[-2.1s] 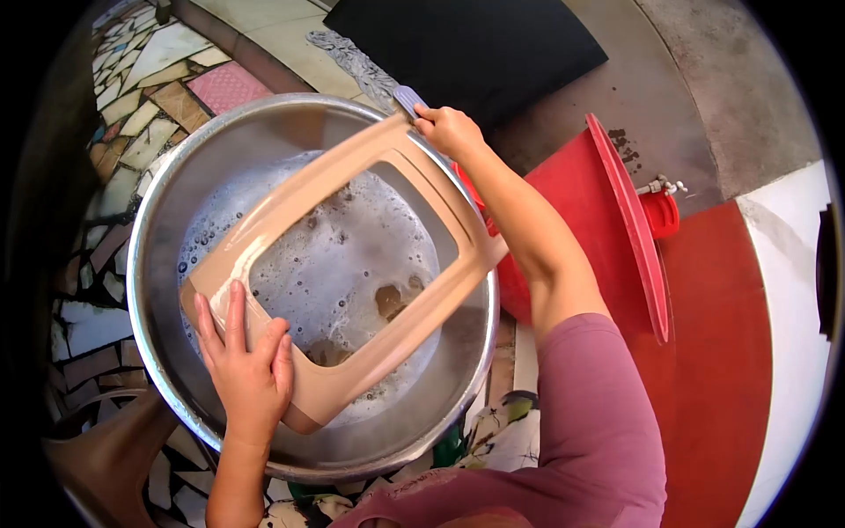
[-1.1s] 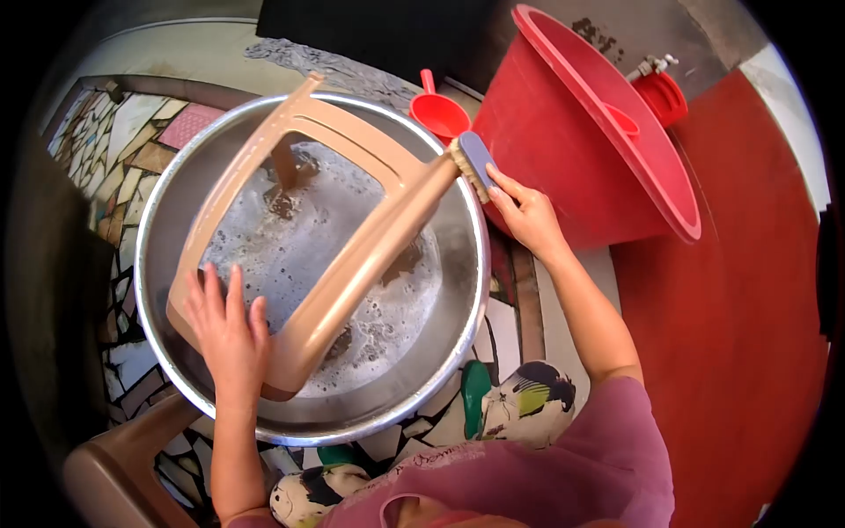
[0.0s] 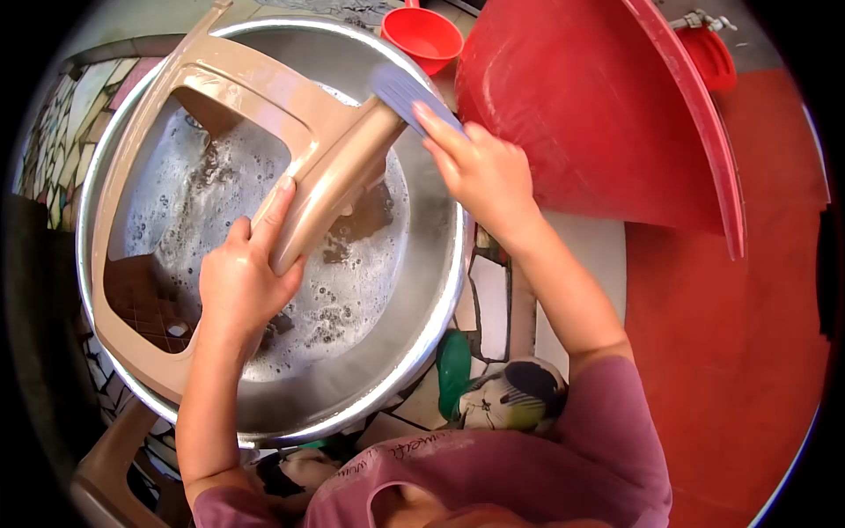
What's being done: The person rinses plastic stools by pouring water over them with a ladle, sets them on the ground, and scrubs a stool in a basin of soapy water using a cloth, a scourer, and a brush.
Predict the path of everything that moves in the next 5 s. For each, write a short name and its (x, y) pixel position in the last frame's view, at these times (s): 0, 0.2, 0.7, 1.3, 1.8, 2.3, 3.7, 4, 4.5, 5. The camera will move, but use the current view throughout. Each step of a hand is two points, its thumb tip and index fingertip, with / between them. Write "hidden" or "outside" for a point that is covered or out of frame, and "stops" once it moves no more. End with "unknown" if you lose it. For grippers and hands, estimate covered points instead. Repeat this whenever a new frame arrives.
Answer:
tan plastic stool: (238, 211) (232, 211) (234, 216) (206, 229) (189, 239) (200, 238) (200, 247) (199, 262) (191, 236) (213, 234)
purple scrub brush: (416, 106) (382, 133) (411, 109) (279, 93) (267, 104) (292, 119) (238, 106) (335, 194) (390, 103) (332, 214)
left hand: (290, 260)/(289, 182) (291, 261)/(286, 181) (295, 261)/(282, 178) (311, 272)/(276, 202) (309, 278)/(272, 206) (314, 277)/(281, 212) (305, 278)/(272, 238) (299, 273)/(272, 250) (287, 264)/(252, 219) (292, 258)/(253, 205)
right hand: (433, 153)/(421, 114) (400, 178)/(385, 138) (414, 162)/(407, 123) (322, 140)/(299, 109) (309, 142)/(281, 113) (308, 143)/(286, 111) (298, 141)/(256, 123) (380, 221)/(334, 196) (390, 165)/(390, 130) (344, 232)/(350, 190)

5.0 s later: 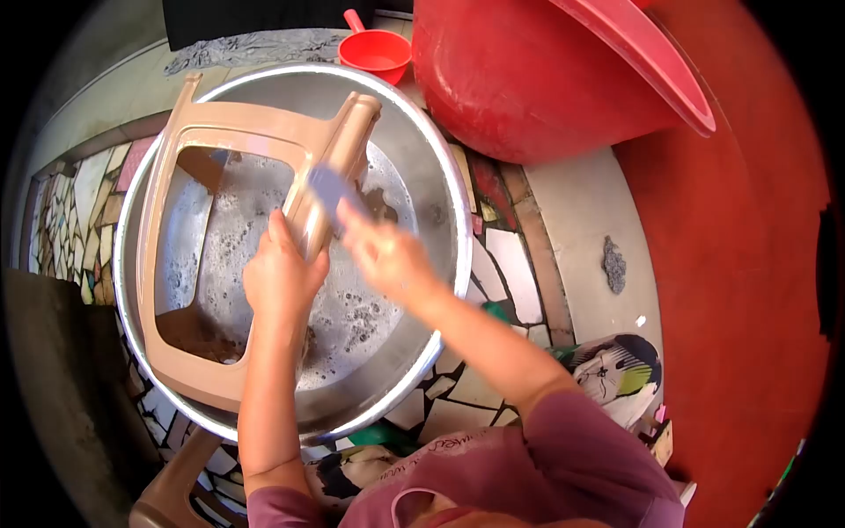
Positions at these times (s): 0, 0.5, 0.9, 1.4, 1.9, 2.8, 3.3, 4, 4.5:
tan plastic stool: (244, 244) (235, 249) (239, 236) (223, 236) (226, 243) (224, 271) (245, 272) (231, 281) (228, 297)
purple scrub brush: (339, 202) (278, 245) (238, 167) (227, 115) (250, 90) (282, 362) (265, 360) (332, 187) (350, 176)
left hand: (316, 251)/(274, 213) (266, 260)/(213, 211) (196, 219)/(164, 176) (198, 217)/(159, 184) (230, 227)/(180, 190) (171, 202)/(155, 203) (176, 236)/(187, 245) (280, 337)/(252, 316) (183, 337)/(221, 339)
right hand: (353, 215)/(349, 179) (297, 283)/(284, 245) (248, 197)/(248, 158) (225, 148)/(230, 119) (240, 108)/(249, 90) (315, 392)/(288, 363) (293, 383)/(270, 360) (359, 213)/(338, 186) (370, 200)/(354, 173)

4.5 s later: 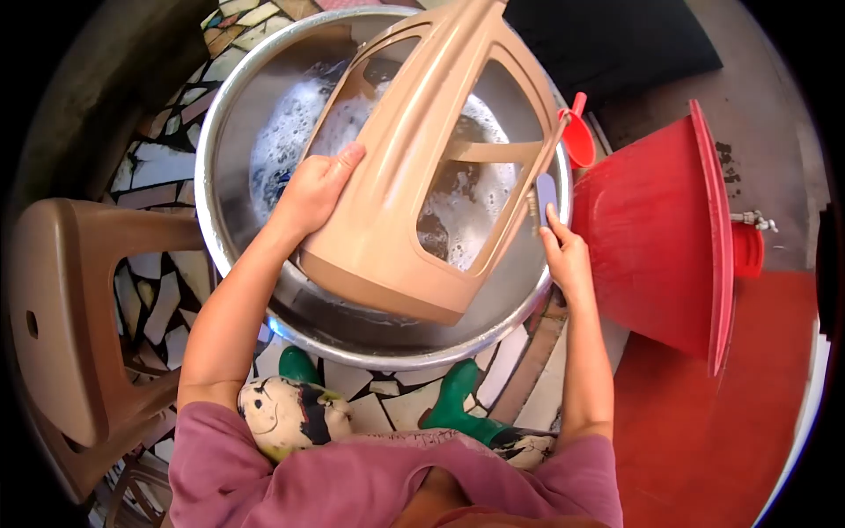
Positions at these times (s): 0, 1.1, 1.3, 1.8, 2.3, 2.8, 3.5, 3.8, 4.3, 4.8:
tan plastic stool: (429, 172) (393, 183) (389, 189) (389, 193) (388, 177) (381, 179) (373, 179) (381, 178) (412, 149) (432, 157)
purple scrub brush: (547, 205) (367, 225) (431, 316) (446, 279) (326, 234) (364, 290) (334, 268) (309, 254) (384, 222) (436, 36)
left hand: (358, 145)/(361, 183) (286, 143)/(304, 152) (304, 145)/(319, 160) (313, 141)/(325, 170) (311, 145)/(326, 171) (307, 149)/(322, 177) (335, 174)/(352, 195) (333, 172)/(350, 196) (336, 169)/(345, 192) (335, 179)/(342, 200)
right hand: (544, 229)/(548, 205) (405, 277)/(380, 243) (445, 339)/(423, 311) (449, 314)/(442, 282) (371, 285)/(352, 250) (382, 316)/(347, 289) (372, 299)/(334, 270) (369, 294)/(333, 267) (412, 245)/(395, 209) (441, 67)/(441, 51)

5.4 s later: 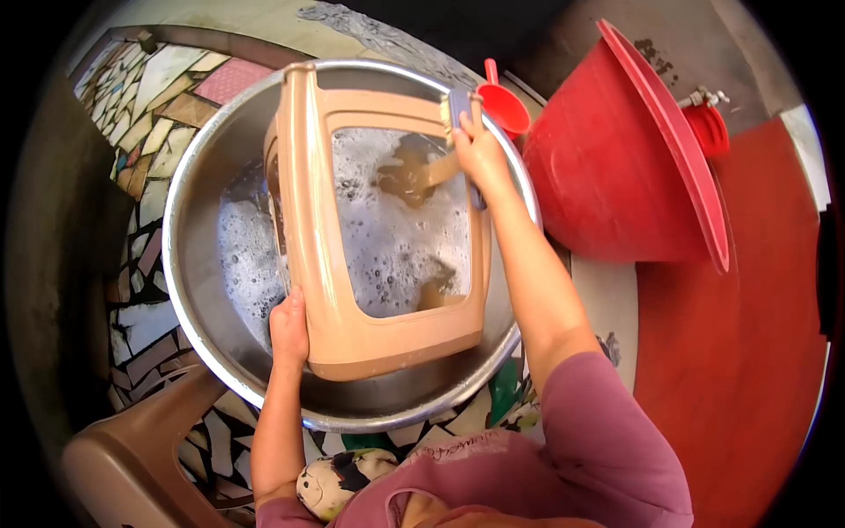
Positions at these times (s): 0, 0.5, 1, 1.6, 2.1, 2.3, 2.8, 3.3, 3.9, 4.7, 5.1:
tan plastic stool: (379, 224) (377, 230) (374, 232) (374, 235) (372, 235) (374, 235) (373, 232) (369, 239) (385, 233) (383, 235) (374, 239)
purple scrub brush: (461, 119) (415, 103) (360, 112) (422, 136) (358, 130) (405, 139) (328, 132) (408, 133) (476, 303) (465, 210) (468, 191)
left hand: (293, 290)/(315, 296) (291, 292)/(312, 301) (289, 293)/(312, 303) (288, 291)/(311, 298) (293, 293)/(314, 301) (291, 292)/(314, 300) (292, 294)/(314, 302) (276, 292)/(298, 298) (450, 334)/(425, 314) (456, 332)/(427, 325) (453, 334)/(427, 328)
right hand: (437, 130)/(440, 113) (407, 135)/(404, 116) (376, 151)/(378, 132) (405, 157)/(407, 139) (380, 161)/(379, 136) (393, 161)/(391, 135) (353, 161)/(351, 134) (429, 169)/(432, 147) (476, 329)/(480, 299) (475, 238)/(470, 212) (472, 215)/(473, 190)

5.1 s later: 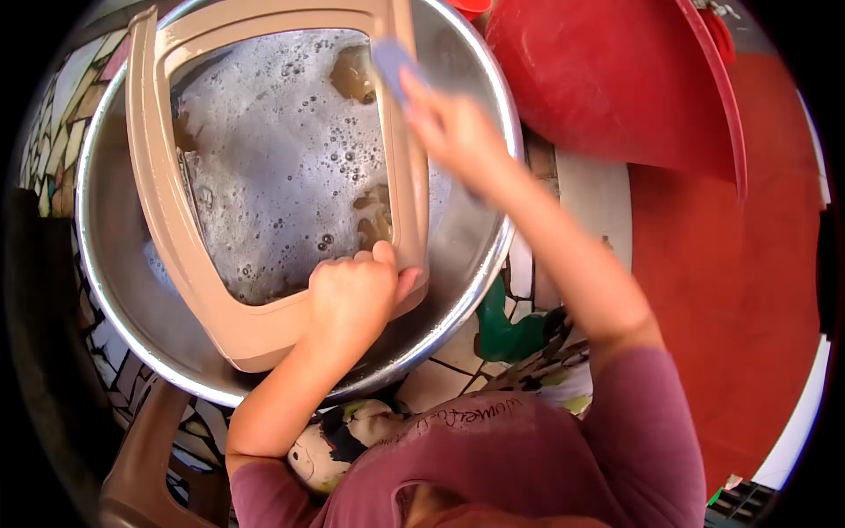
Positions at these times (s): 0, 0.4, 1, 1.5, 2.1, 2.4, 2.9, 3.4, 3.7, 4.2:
tan plastic stool: (280, 172) (277, 173) (274, 167) (320, 128) (310, 133) (308, 132) (342, 107) (339, 120) (334, 128) (308, 132)
purple scrub brush: (399, 75) (400, 78) (398, 108) (416, 107) outside outside (395, 34) outside outside (375, 22)
left hand: (411, 274)/(373, 274) (413, 268)/(375, 266) (403, 264)/(362, 266) (394, 188)/(351, 168) (413, 191)/(376, 176) (411, 186)/(376, 170) (360, 176)/(315, 154) (305, 217)/(272, 195) (290, 230)/(259, 208) (254, 242)/(238, 219)
right hand: (410, 108)/(408, 73) (435, 107)/(401, 79) (432, 137)/(412, 117) (427, 139)/(427, 100) (408, 7)/outside (411, 8)/outside (413, 92)/(409, 43) outside outside (362, 26)/(354, 10)

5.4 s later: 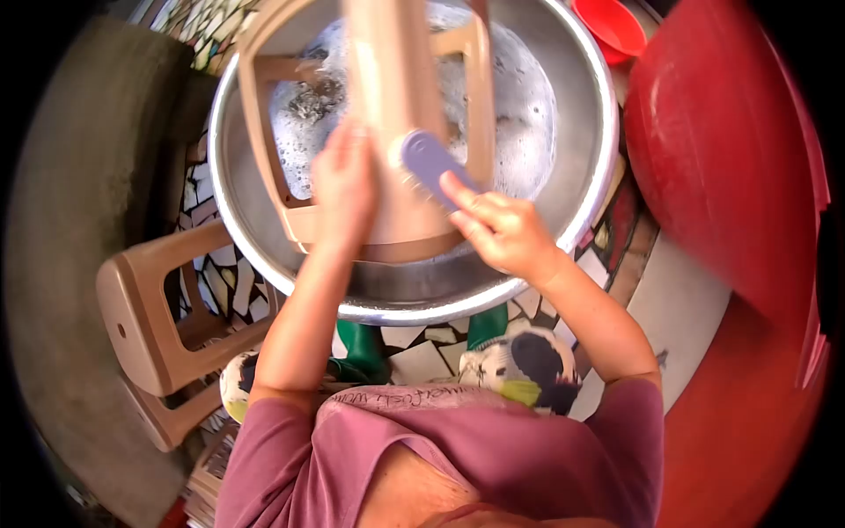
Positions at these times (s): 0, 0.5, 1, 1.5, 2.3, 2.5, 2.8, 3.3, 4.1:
tan plastic stool: (370, 125) (384, 111) (391, 129) (389, 138) (345, 111) (316, 127) (334, 127) (332, 124) (360, 112)
purple scrub brush: (437, 169) (505, 94) (535, 245) (539, 198) (525, 183) (461, 167) (406, 156) (454, 114) (515, 101)
blue cloth: hidden hidden (323, 166) (323, 166) (323, 166) (323, 166) (323, 166) (332, 179) (278, 224)
left hand: (368, 127)/(371, 118) (251, 134)/(259, 130) (270, 153)/(293, 146) (288, 150)/(313, 141) (284, 133)/(311, 135) (316, 136)/(334, 128) (378, 152)/(382, 132) (301, 160)/(296, 135) (254, 149)/(235, 138)
right hand: (458, 211)/(445, 171) (505, 128)/(504, 90) (542, 231)/(542, 218) (536, 178)/(553, 168) (514, 167)/(532, 146) (457, 198)/(475, 136) (431, 222)/(409, 166) (477, 179)/(454, 118) (519, 149)/(521, 99)

